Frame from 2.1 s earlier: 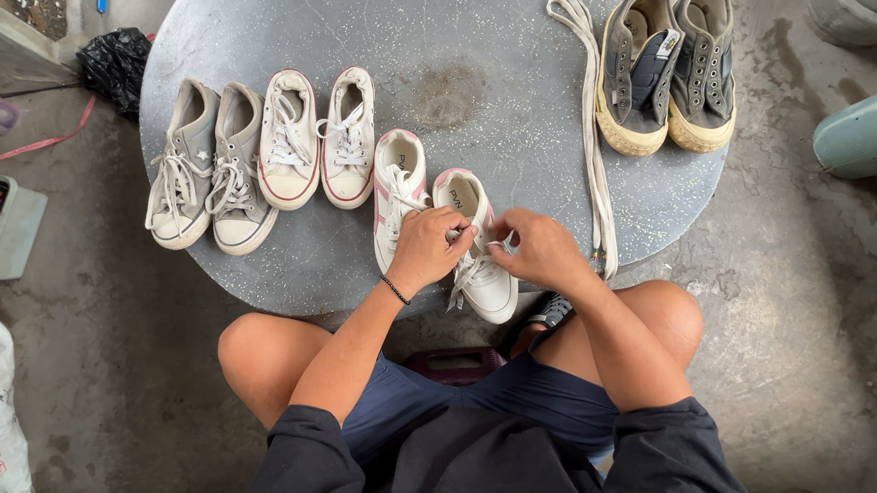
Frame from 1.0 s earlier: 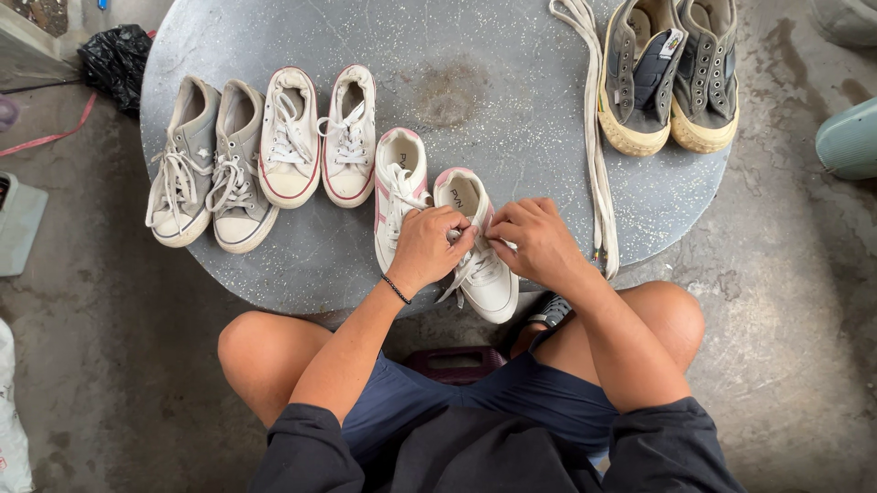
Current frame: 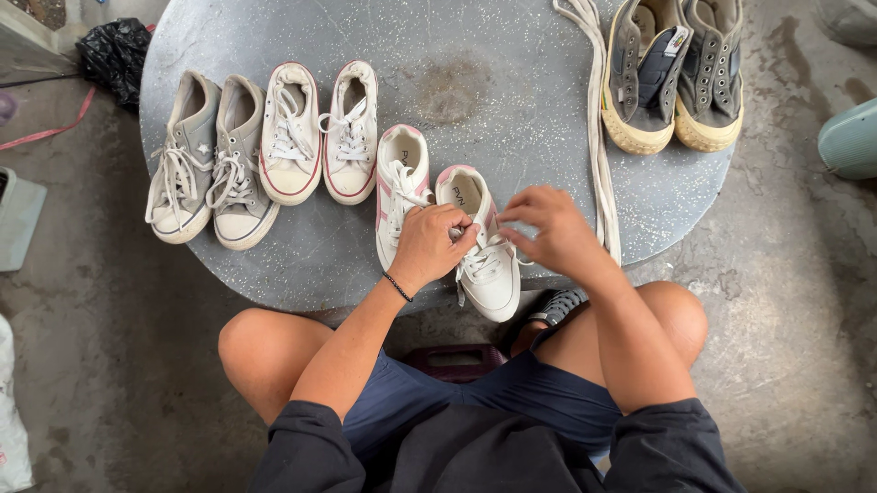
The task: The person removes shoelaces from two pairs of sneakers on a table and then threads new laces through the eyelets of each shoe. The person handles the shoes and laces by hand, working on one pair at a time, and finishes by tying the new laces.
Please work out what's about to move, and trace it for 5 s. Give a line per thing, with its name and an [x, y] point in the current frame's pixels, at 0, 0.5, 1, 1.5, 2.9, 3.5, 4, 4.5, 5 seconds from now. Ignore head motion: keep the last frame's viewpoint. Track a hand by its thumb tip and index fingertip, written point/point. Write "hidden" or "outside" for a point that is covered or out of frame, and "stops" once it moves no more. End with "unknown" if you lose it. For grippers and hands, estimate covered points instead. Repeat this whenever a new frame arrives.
white sneaker with pink trim: [478, 245] [478, 245] [480, 245] [477, 244] [478, 248] [478, 247] [477, 247] [478, 245] [478, 221]
white flat shoelace: [484, 253] [488, 252] [509, 237] [484, 248] [485, 260] [496, 263] [503, 258] [524, 245] [531, 223]
left hand: [475, 229]/[464, 234] [475, 229]/[465, 236] [479, 239]/[469, 232] [473, 238]/[463, 229] [476, 240]/[466, 230] [474, 239]/[465, 230] [472, 239]/[464, 230] [475, 238]/[464, 231] [469, 226]/[458, 212]
right hand: [505, 236]/[504, 220] [506, 234]/[515, 230] [526, 232]/[529, 219] [483, 277]/[489, 269] [500, 272]/[483, 278] [529, 294]/[507, 303] [562, 305]/[569, 325] [542, 202]/[558, 179] [579, 204]/[584, 192]

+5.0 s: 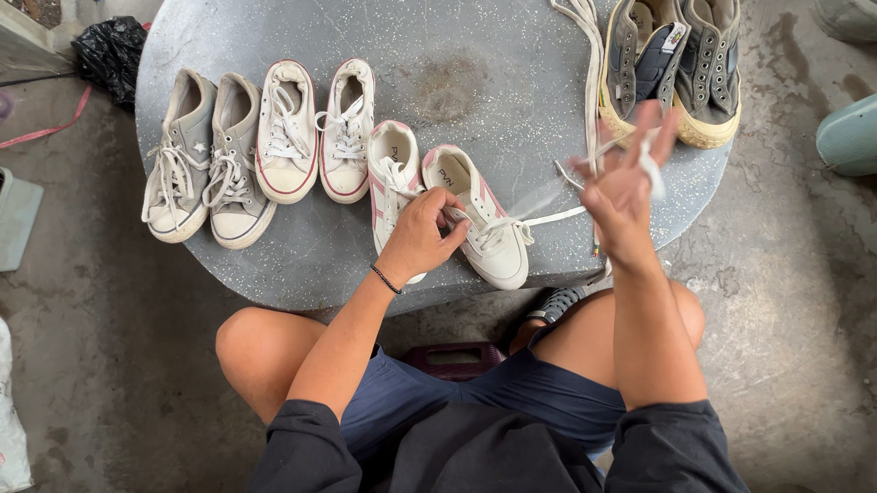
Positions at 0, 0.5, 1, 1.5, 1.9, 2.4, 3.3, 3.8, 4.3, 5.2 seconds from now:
white flat shoelace: [530, 220] [532, 219] [523, 198] [496, 202] [488, 201] [472, 197] [488, 195] [490, 197] [496, 194] [500, 193]
left hand: [468, 224]/[457, 210] [468, 226]/[467, 208] [480, 241]/[478, 236] [472, 257]/[475, 250] [479, 235]/[474, 218] [417, 191]/[372, 164] [486, 254]/[476, 209] [488, 253]/[477, 208] [494, 247]/[501, 194] [492, 247]/[498, 195]
right hand: [578, 202]/[583, 190] [545, 208]/[574, 197] [502, 243]/[493, 204] [503, 242]/[494, 212] [494, 232]/[492, 176] [501, 245]/[488, 232] [504, 226]/[513, 220] [506, 229]/[519, 226] [519, 214]/[522, 208] [525, 209]/[527, 203]

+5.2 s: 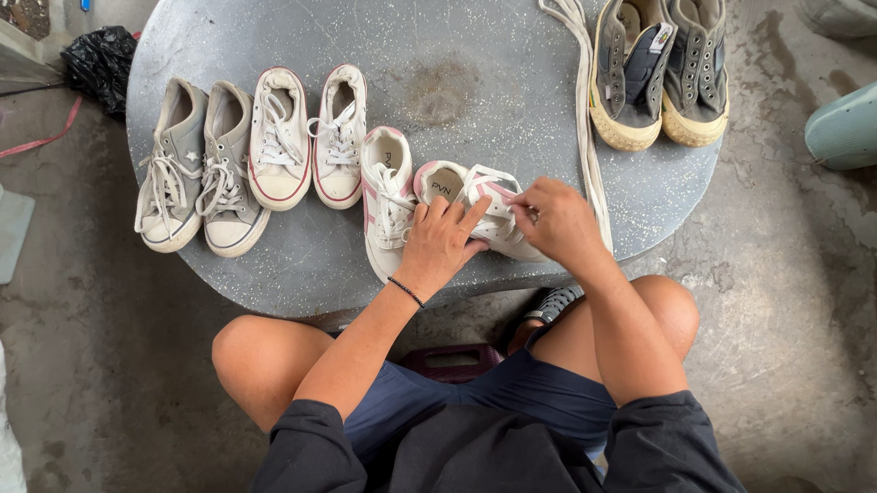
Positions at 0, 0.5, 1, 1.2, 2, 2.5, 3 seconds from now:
white flat shoelace: [491, 193] [492, 196] [492, 194] [491, 199] [515, 202] [516, 204] [498, 203]
right hand: [516, 209]/[518, 203] [513, 215]/[511, 201] [520, 208]/[515, 193] [516, 207]/[518, 203] [554, 178]/[550, 178] [525, 215]/[523, 197] [513, 232]/[516, 228]

